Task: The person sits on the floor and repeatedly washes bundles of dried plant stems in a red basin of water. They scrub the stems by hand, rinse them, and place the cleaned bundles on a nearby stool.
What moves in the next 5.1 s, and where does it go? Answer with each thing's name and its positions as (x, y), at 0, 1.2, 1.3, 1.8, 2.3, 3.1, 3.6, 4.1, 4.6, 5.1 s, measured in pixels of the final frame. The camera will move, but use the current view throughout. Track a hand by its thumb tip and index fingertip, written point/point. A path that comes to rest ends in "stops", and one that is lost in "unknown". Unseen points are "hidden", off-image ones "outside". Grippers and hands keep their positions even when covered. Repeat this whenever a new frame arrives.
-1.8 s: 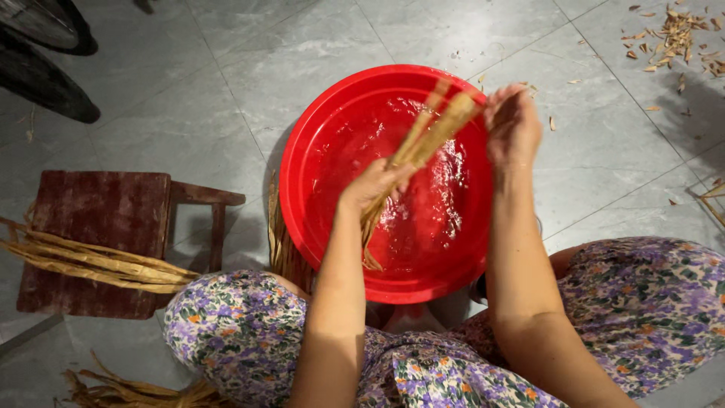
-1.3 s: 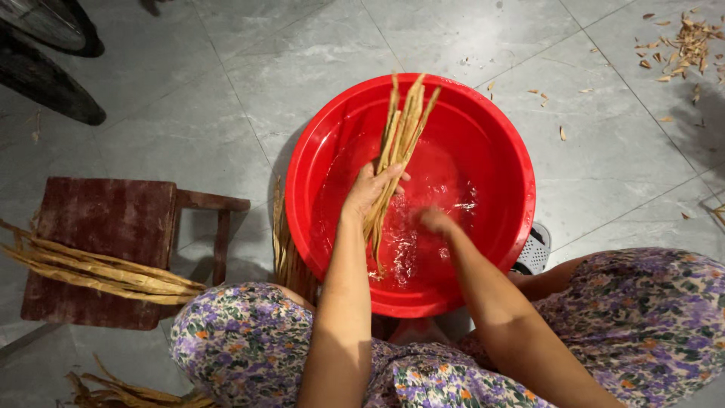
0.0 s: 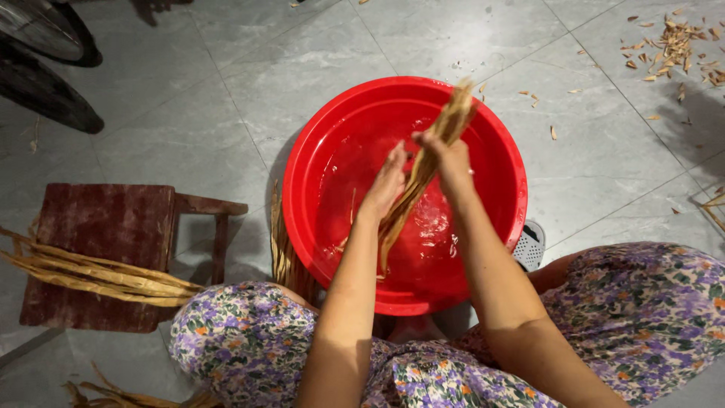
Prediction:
bundle of dried plant stems: (421, 172) (405, 180) (392, 183) (403, 179) (402, 156) (407, 169) (361, 164) (345, 152) (354, 134) (399, 156)
left hand: (404, 154)/(403, 144) (390, 152)/(408, 145) (380, 150)/(396, 139) (396, 143)/(404, 142) (386, 149)/(403, 152) (397, 154)/(410, 152) (354, 133)/(358, 144) (332, 124)/(343, 113) (364, 133)/(378, 139) (409, 167)/(417, 158)
right hand: (422, 134)/(418, 131) (388, 158)/(402, 133) (377, 163)/(393, 134) (418, 141)/(408, 130) (400, 150)/(396, 149) (408, 153)/(404, 132) (369, 178)/(369, 158) (381, 202)/(384, 202) (426, 189)/(422, 157) (415, 142)/(420, 109)

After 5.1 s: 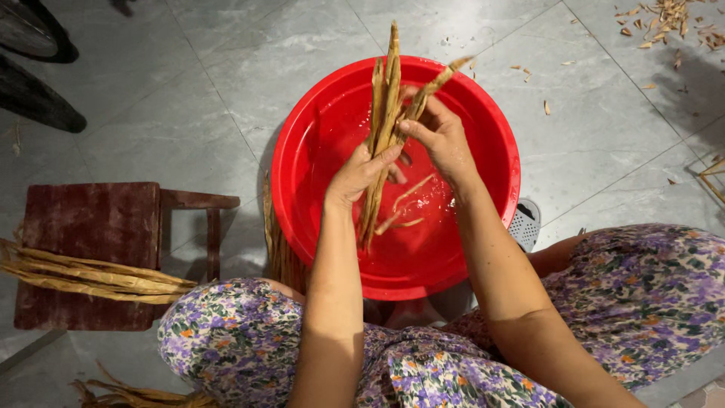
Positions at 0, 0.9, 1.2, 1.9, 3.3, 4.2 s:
bundle of dried plant stems: (385, 138) (400, 159) (399, 159) (387, 154) (392, 228) (451, 121)
left hand: (396, 149)/(404, 139) (411, 183)/(416, 167) (413, 174)/(415, 169) (401, 149)/(408, 143) (400, 230)/(404, 214) (388, 165)/(383, 151)
right hand: (401, 122)/(404, 88) (456, 90)/(452, 80) (444, 100)/(437, 93) (429, 115)/(434, 85) (442, 197)/(435, 196) (546, 48)/(517, 79)

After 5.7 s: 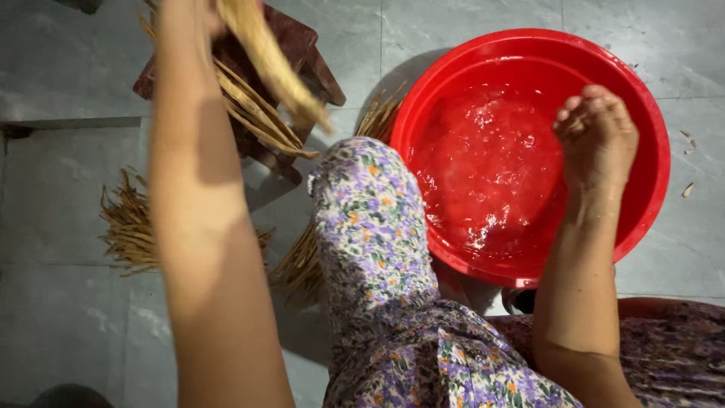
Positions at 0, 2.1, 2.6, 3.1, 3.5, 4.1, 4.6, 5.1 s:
bundle of dried plant stems: hidden (356, 123) (357, 119) (364, 111) (374, 65) (620, 128) (435, 198) (464, 205)
left hand: outside (375, 215)/(360, 202) (388, 173)/(378, 165) (389, 129)/(384, 127) (389, 102)/(389, 104) (557, 132)/(556, 110) (447, 216)/(450, 201) (476, 215)/(480, 208)
right hand: (597, 97)/(591, 94) outside unknown

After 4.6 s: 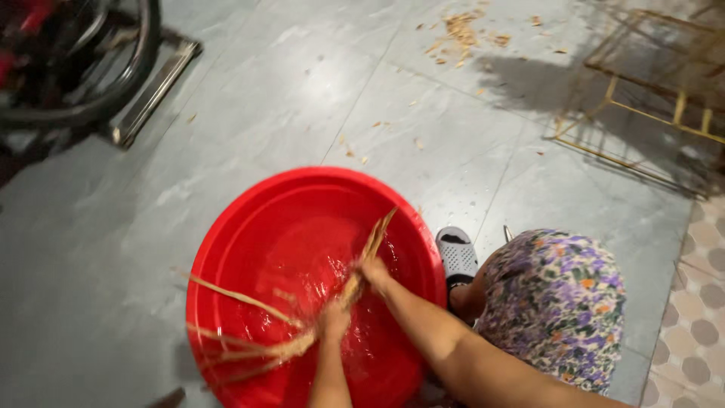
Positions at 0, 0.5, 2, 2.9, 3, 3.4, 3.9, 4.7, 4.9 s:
bundle of dried plant stems: (323, 317) (338, 302) (313, 272) (243, 289) (247, 281) (294, 280) (309, 267) (309, 278) (289, 286)
left hand: (346, 311)/(335, 300) (354, 292)/(351, 282) (329, 272)/(328, 266) (239, 277)/(247, 260) (251, 274)/(255, 257) (295, 274)/(292, 256) (311, 268)/(303, 245) (279, 264)/(273, 249) (253, 262)/(250, 248)
right hand: (353, 262)/(353, 265) (338, 245)/(339, 243) (342, 197)/(327, 188) (450, 137)/(436, 132) (389, 164)/(379, 161) (291, 257)/(285, 247) (301, 244)/(292, 237) (300, 261)/(293, 252) (290, 288)/(293, 279)

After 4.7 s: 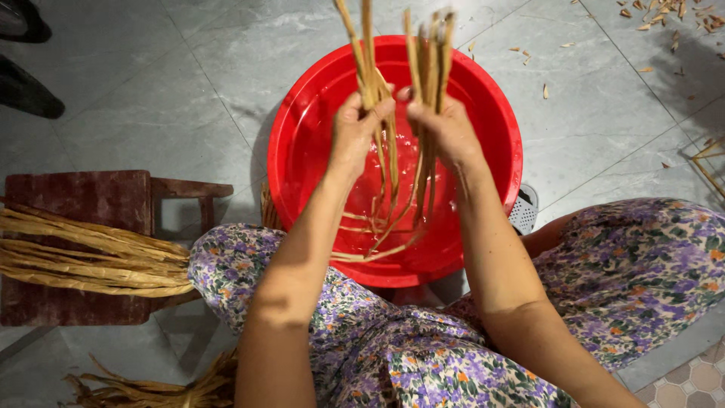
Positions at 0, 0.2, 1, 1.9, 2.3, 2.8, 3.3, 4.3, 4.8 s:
bundle of dried plant stems: (406, 130) (383, 130) (411, 128) (414, 128) (420, 142) (388, 215) (399, 179) (388, 110) (403, 160)
left hand: (388, 103)/(388, 89) (369, 89)/(369, 78) (413, 132)/(418, 118) (419, 137)/(413, 127) (423, 157)/(416, 150) (394, 221)/(389, 205) (402, 124)/(404, 125) (387, 89)/(395, 87) (420, 151)/(422, 146)
right hand: (411, 107)/(406, 99) (385, 131)/(389, 127) (416, 109)/(412, 107) (422, 96)/(409, 83) (444, 100)/(438, 93) (438, 171)/(457, 173) (418, 120)/(418, 120) (382, 165)/(384, 128) (407, 131)/(399, 126)

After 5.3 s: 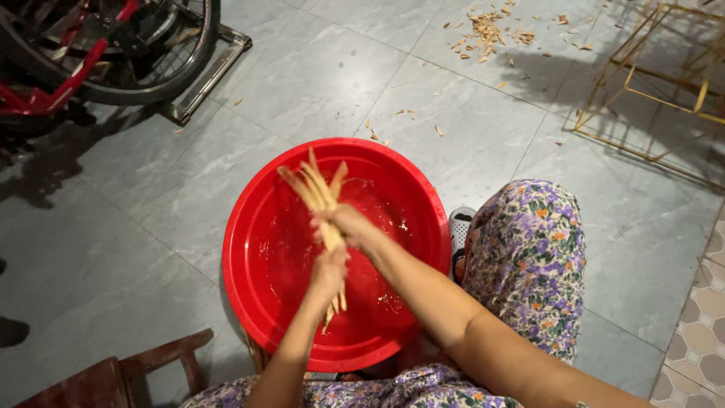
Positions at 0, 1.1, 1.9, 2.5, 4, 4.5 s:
bundle of dried plant stems: (330, 236) (355, 235) (358, 248) (302, 229) (291, 246) (268, 224)
left hand: (341, 246)/(347, 256) (350, 265)/(353, 276) (353, 282)/(357, 296) (307, 261)/(317, 270) (277, 276)/(284, 279) (262, 251)/(269, 252)
right hand: (318, 207)/(314, 207) (355, 182)/(344, 188) (355, 200)/(349, 202) (294, 224)/(289, 224) (391, 193)/(381, 211) (338, 187)/(347, 173)

